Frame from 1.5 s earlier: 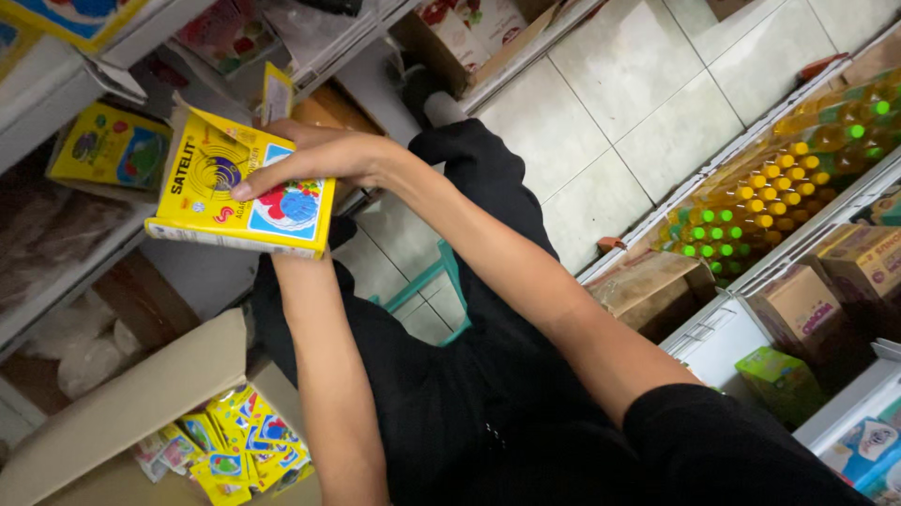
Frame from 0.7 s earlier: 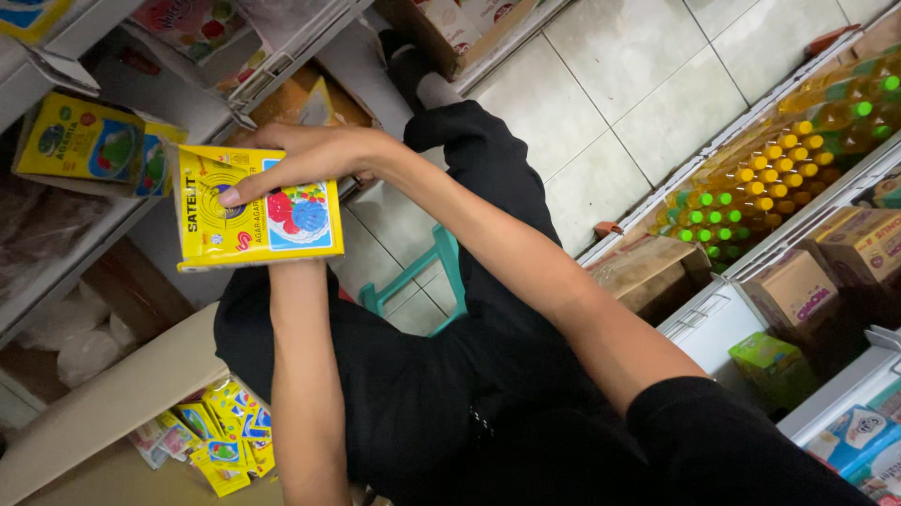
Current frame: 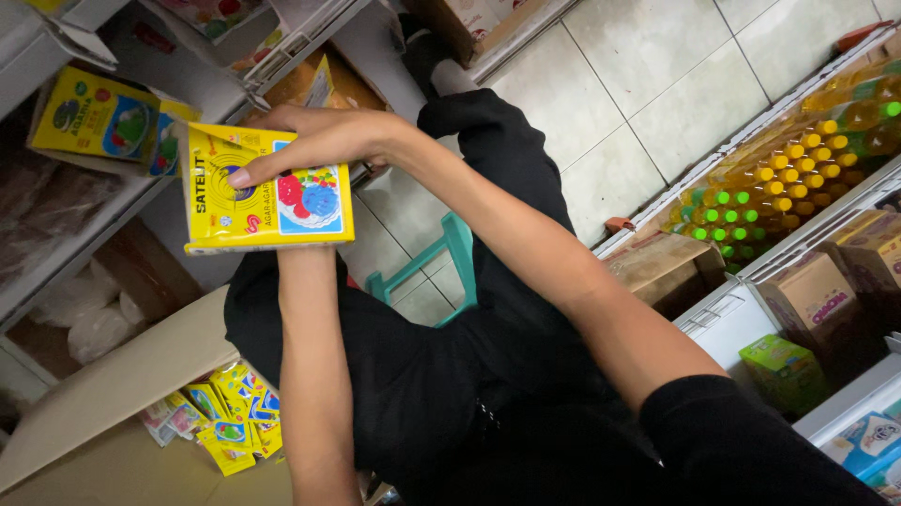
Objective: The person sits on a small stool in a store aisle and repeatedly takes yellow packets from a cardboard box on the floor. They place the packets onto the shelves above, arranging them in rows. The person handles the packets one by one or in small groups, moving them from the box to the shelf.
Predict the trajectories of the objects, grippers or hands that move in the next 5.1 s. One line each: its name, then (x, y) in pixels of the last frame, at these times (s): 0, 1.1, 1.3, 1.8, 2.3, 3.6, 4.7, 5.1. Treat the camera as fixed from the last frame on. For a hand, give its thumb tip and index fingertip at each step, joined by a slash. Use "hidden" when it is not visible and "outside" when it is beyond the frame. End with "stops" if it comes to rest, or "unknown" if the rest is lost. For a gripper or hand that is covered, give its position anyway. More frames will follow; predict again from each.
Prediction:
yellow Satelit carton: (268, 187) (272, 184) (271, 184) (283, 162) (375, 94) (344, 131) (346, 284) (346, 269)
yellow agar-agar packet: (321, 86) (326, 84) (325, 83) (320, 72) (275, 85) (276, 151) hidden hidden
left hand: (255, 164)/(274, 131) (253, 164)/(275, 130) (252, 163)/(274, 129) (243, 142)/(259, 113) (297, 105)/(210, 104) (299, 157)/(238, 131) (315, 366)/(307, 365) (310, 367)/(310, 359)
right hand: (238, 182)/(245, 167) (242, 185)/(255, 154) (241, 186)/(252, 157) (257, 167)/(262, 138) (353, 78)/(369, 77) (308, 113)/(320, 104) (346, 285)/(338, 245) (347, 262)/(335, 253)

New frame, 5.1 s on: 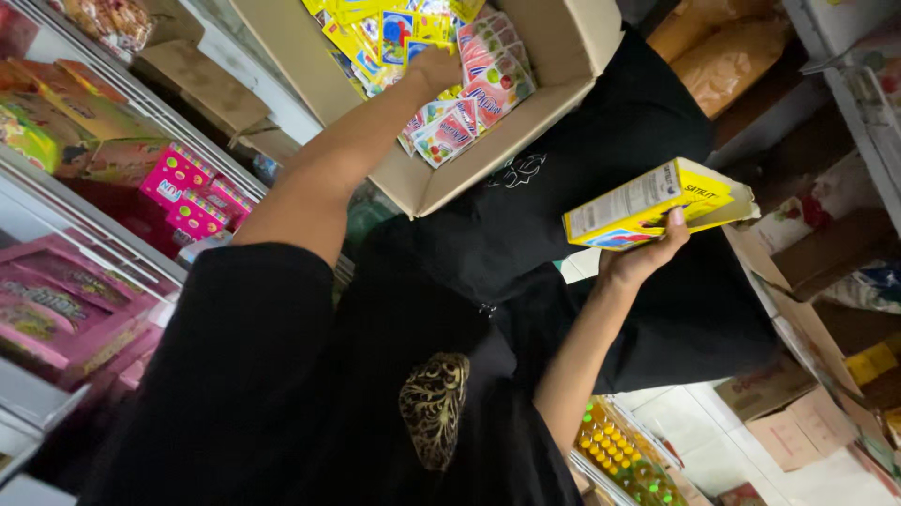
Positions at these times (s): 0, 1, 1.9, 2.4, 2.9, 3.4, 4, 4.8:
yellow Satelit carton: (659, 205) (730, 209) outside outside outside outside outside (892, 232)
yellow agar-agar packet: (428, 51) (689, 23) outside outside outside outside outside outside
left hand: (442, 77)/(448, 76) (622, 83)/(660, 29) outside outside outside outside outside outside
right hand: (681, 218)/(671, 189) (765, 219)/(763, 188) outside outside outside outside outside outside

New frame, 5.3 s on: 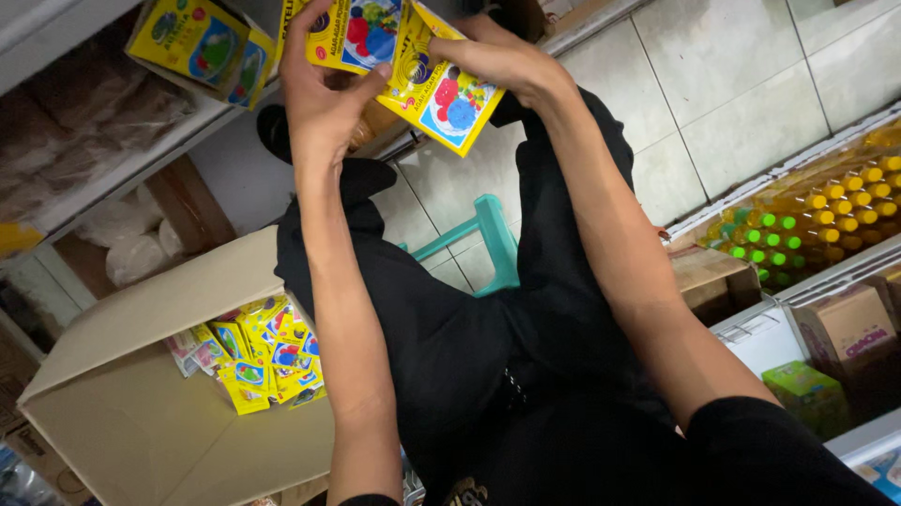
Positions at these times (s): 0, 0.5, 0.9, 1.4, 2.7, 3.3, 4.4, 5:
yellow Satelit carton: (445, 87) (451, 88) (452, 88) (451, 81) (437, 74) (419, 65) (406, 403) (433, 476)
yellow agar-agar packet: (349, 31) (374, 38) (378, 40) (394, 47) (398, 58) (381, 67) hidden hidden
left hand: (389, 68)/(335, 5) (403, 86)/(332, 2) (410, 91)/(339, 8) (412, 79)/(378, 19) (400, 82)/(389, 44) (399, 86)/(362, 18) (356, 457)/(330, 433) (304, 408)/(285, 396)
right hand: (437, 54)/(441, 52) (434, 52)/(434, 36) (416, 54)/(433, 31) (429, 38)/(435, 29) (436, 51)/(435, 41) (392, 40)/(418, 36) (352, 352)/(362, 394) (397, 440)/(407, 462)

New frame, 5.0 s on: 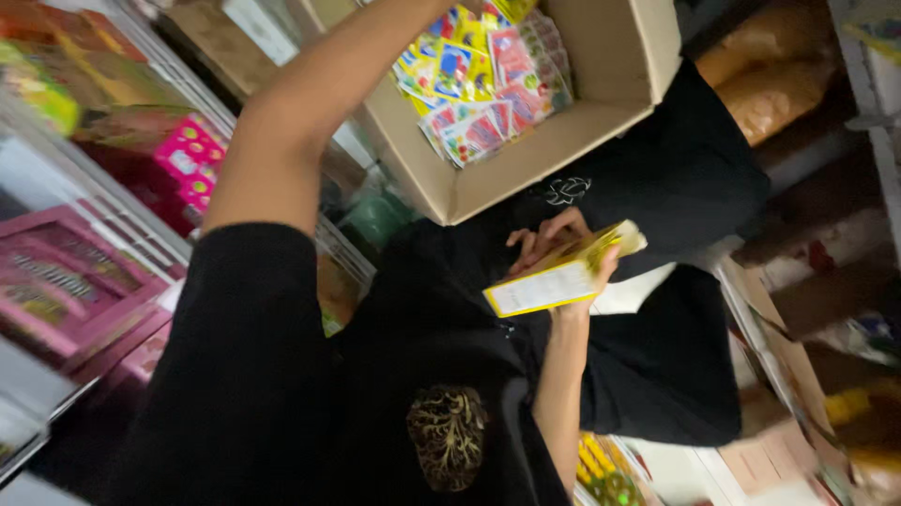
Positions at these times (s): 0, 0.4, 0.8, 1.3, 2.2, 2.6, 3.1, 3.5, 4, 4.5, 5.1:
yellow Satelit carton: (563, 274) (605, 292) (603, 285) (606, 297) (566, 283) outside outside outside outside outside outside
yellow agar-agar packet: hidden hidden hidden outside (544, 99) outside outside outside outside outside outside
left hand: (487, 60)/(500, 32) (488, 71)/(496, 60) (452, 45)/(457, 42) (415, 52)/(413, 17) (502, 85)/(540, 46) outside outside outside outside outside outside
right hand: (619, 245)/(549, 237) (656, 260)/(591, 254) (657, 258)/(592, 247) (637, 268)/(590, 255) (627, 250)/(568, 247) outside outside outside outside outside outside

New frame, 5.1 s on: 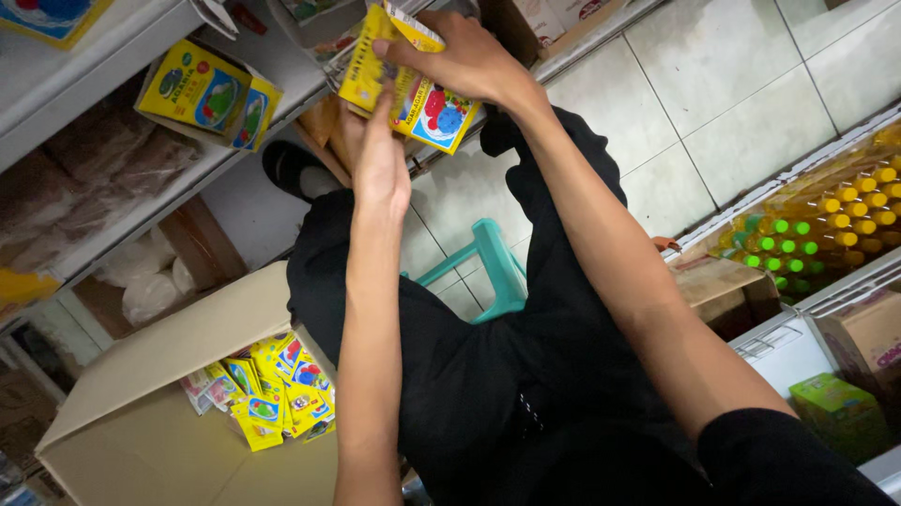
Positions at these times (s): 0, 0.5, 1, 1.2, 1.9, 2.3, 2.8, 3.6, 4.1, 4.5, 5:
yellow Satelit carton: (431, 96) (427, 91) (423, 101) (415, 103) (419, 104) (417, 107) (422, 111) (401, 113) (460, 314) (473, 369) (443, 388)
yellow agar-agar packet: (373, 63) (382, 82) (374, 86) (371, 89) hidden hidden hidden hidden hidden hidden hidden
left hand: (387, 86)/(369, 62) (410, 101)/(366, 61) (399, 87)/(383, 64) (390, 85)/(379, 64) (366, 86)/(373, 78) (370, 90)/(378, 77) (374, 92)/(382, 75) (418, 375)/(388, 351) (432, 418)/(394, 397) (436, 421)/(401, 401) (357, 446)/(386, 385)
right hand: (386, 52)/(416, 36) (376, 47)/(420, 28) (389, 47)/(415, 57) (386, 53)/(412, 69) (380, 62)/(421, 81) (375, 65)/(419, 83) (379, 64)/(422, 86) (389, 70)/(403, 77) (437, 266)/(424, 283) (450, 327)/(445, 342) (410, 347)/(410, 357)

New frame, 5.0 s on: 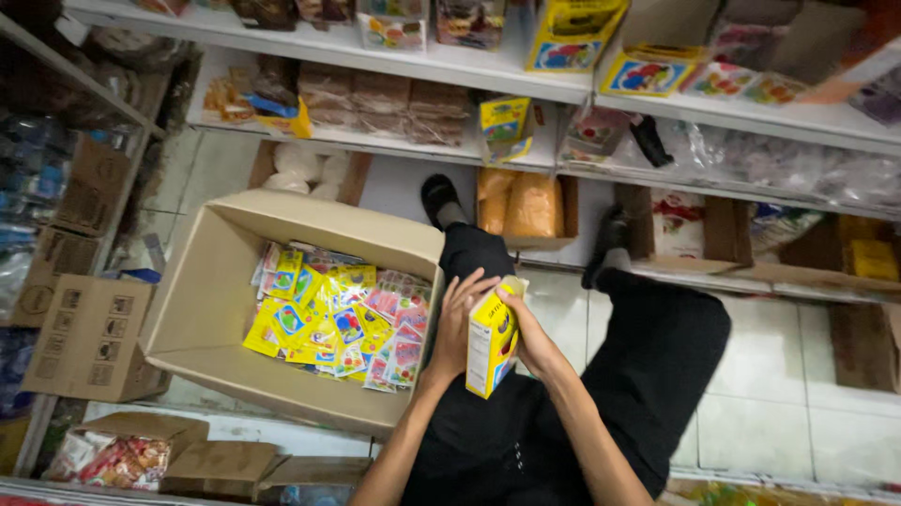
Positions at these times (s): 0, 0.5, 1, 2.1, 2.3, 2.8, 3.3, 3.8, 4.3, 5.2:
yellow Satelit carton: (494, 339) (489, 346) (480, 345) (457, 367) (459, 367) (478, 373) (649, 221) (648, 227) (636, 218) (634, 225)
yellow agar-agar packet: hidden hidden hidden hidden hidden (377, 338) (446, 293) (521, 243) (605, 188) (592, 156)
left hand: (473, 297)/(500, 289) (460, 293)/(489, 291) (477, 296)/(487, 282) (317, 349)/(303, 329) (323, 349)/(308, 330) (371, 326)/(377, 294) (598, 202)/(599, 188) (613, 190)/(616, 182) (611, 175)/(617, 162) (591, 179)/(595, 144)
right hand: (507, 293)/(488, 305) (499, 300)/(478, 309) (500, 298)/(481, 300) (468, 325)/(452, 345) (473, 324)/(451, 339) (495, 329)/(472, 341) (682, 187)/(667, 196) (681, 198)/(680, 202) (665, 188)/(661, 195) (654, 198)/(647, 209)

